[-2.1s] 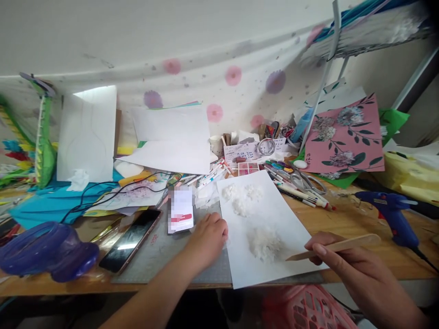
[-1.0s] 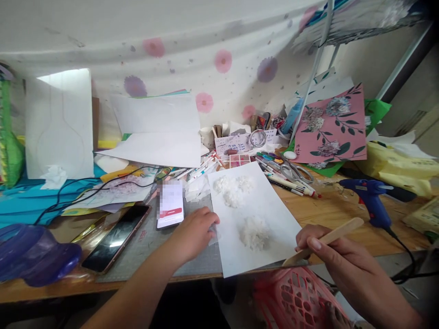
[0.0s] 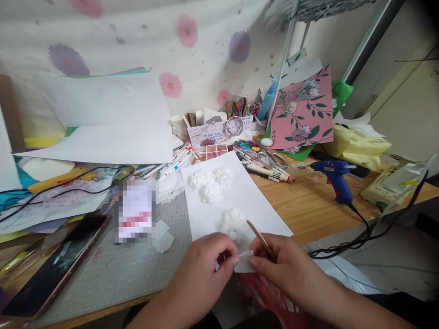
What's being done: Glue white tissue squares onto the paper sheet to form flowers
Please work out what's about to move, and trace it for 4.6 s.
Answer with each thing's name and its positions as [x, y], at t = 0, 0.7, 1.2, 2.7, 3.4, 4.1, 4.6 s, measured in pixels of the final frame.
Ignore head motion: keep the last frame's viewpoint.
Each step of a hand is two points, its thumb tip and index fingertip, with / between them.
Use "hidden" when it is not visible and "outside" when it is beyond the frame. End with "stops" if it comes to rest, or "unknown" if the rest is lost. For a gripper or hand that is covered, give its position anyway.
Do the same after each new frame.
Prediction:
wooden craft stick: [264, 243] [292, 237] [271, 245] [281, 257] [277, 239] [265, 226] [267, 229]
white tissue square: [244, 262] [237, 238] [235, 237] [236, 237] [238, 235] hidden hidden
left hand: [233, 258]/[236, 265] [230, 231]/[229, 239] [227, 234]/[227, 240] [223, 238]/[228, 243] [230, 241]/[232, 249] [199, 246]/[202, 242] [162, 254]/[163, 245]
right hand: [251, 255]/[253, 263] [264, 239]/[253, 240] [252, 241]/[241, 240] [260, 253]/[246, 245] [257, 239]/[247, 234] [249, 226]/[241, 226] [250, 229]/[244, 227]

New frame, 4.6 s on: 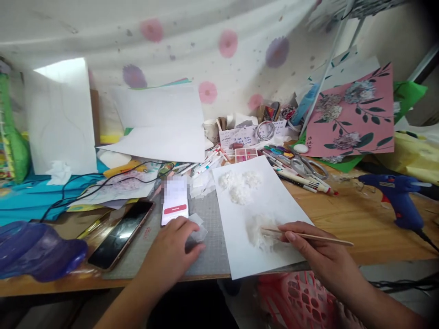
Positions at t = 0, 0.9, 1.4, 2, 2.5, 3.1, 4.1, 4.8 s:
wooden craft stick: [307, 236] [314, 243] [317, 253] [318, 231] [307, 245] [315, 261] [322, 249] [334, 246]
white tissue square: [198, 234] [218, 231] [274, 238] [273, 232] [269, 233] [264, 235] [269, 235] hidden
left hand: [198, 241]/[198, 233] [214, 224]/[210, 227] [262, 231]/[268, 230] [265, 234]/[271, 236] [258, 236]/[266, 234] [256, 237]/[267, 231] [255, 237]/[267, 242] [235, 225]/[242, 227]
right hand: [286, 233]/[279, 230] [293, 241]/[284, 239] [294, 250]/[283, 247] [298, 228]/[292, 233] [284, 240]/[275, 238] [288, 248]/[278, 247] [298, 246]/[287, 243] [306, 239]/[297, 235]

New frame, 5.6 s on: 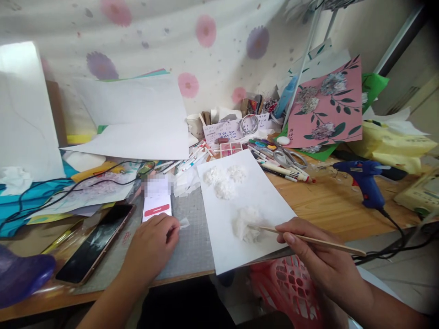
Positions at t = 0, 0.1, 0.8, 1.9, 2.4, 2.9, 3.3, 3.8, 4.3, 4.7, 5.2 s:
wooden craft stick: [310, 239] [315, 241] [306, 245] [290, 219] [298, 216] [285, 227] [270, 206] [321, 198] [314, 224] [339, 242] [308, 231]
white tissue square: [183, 223] [190, 229] [259, 255] [253, 231] [252, 228] [252, 227] [253, 228] hidden hidden hidden hidden
left hand: [175, 228]/[176, 234] [185, 231]/[183, 237] [251, 251]/[251, 262] [248, 228]/[246, 236] [247, 220]/[246, 227] [244, 220]/[244, 225] [244, 222]/[244, 225] [242, 244]/[248, 218] [250, 235]/[251, 215] [235, 257]/[239, 239] [250, 234]/[251, 210]
right hand: [286, 235]/[277, 231] [289, 237]/[279, 233] [287, 249]/[278, 246] [272, 220]/[264, 226] [277, 222]/[269, 221] [264, 226]/[258, 233] [257, 214]/[255, 222] [296, 198]/[290, 204] [292, 221]/[288, 227] [319, 237]/[302, 223] [297, 228]/[286, 220]

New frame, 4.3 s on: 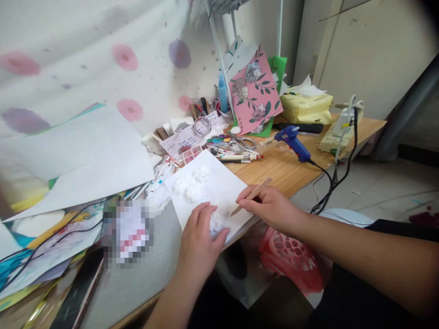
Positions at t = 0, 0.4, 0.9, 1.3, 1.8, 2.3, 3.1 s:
wooden craft stick: [251, 196] [271, 203] [257, 203] [242, 179] stops
white tissue square: hidden hidden hidden hidden [212, 212] [194, 216] hidden
left hand: [221, 226]/[215, 208] [211, 251]/[208, 234] [219, 225]/[215, 204] [208, 214]/[212, 206] [209, 213]/[211, 207] [189, 202]/[192, 221] [216, 232]/[213, 245]
right hand: [239, 201]/[239, 207] [263, 204]/[250, 199] [252, 204]/[244, 201] [242, 204]/[233, 204] [227, 217]/[221, 221] [226, 210]/[219, 216] [216, 203]/[203, 200]

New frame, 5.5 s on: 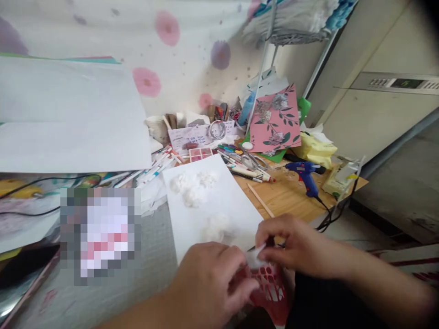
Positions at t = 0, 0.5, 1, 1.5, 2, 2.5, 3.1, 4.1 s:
wooden craft stick: [261, 201] [260, 197] [262, 195] [253, 230] [243, 223] [240, 223] [282, 249] [242, 247]
white tissue square: [254, 259] hidden hidden hidden [225, 249] [229, 246] [224, 241] hidden
right hand: [258, 253]/[260, 256] [261, 208]/[257, 198] [274, 203]/[258, 198] [255, 250]/[250, 237] [246, 239]/[239, 228] [246, 239]/[235, 228] [270, 253]/[268, 262] [257, 252]/[244, 264]

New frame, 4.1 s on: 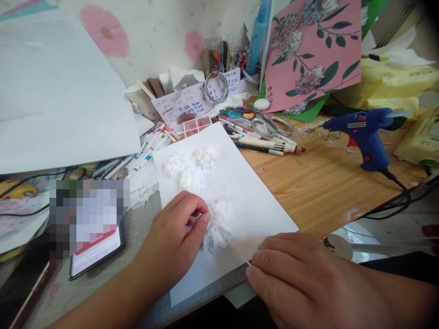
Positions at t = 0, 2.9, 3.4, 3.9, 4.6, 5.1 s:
wooden craft stick: [246, 260] hidden hidden [255, 287] [261, 267] [260, 242]
left hand: [205, 213]/[205, 222] [219, 233]/[213, 227] [230, 246]/[216, 222] [206, 243]/[218, 221] [211, 238]/[217, 216] [211, 238]/[218, 218]

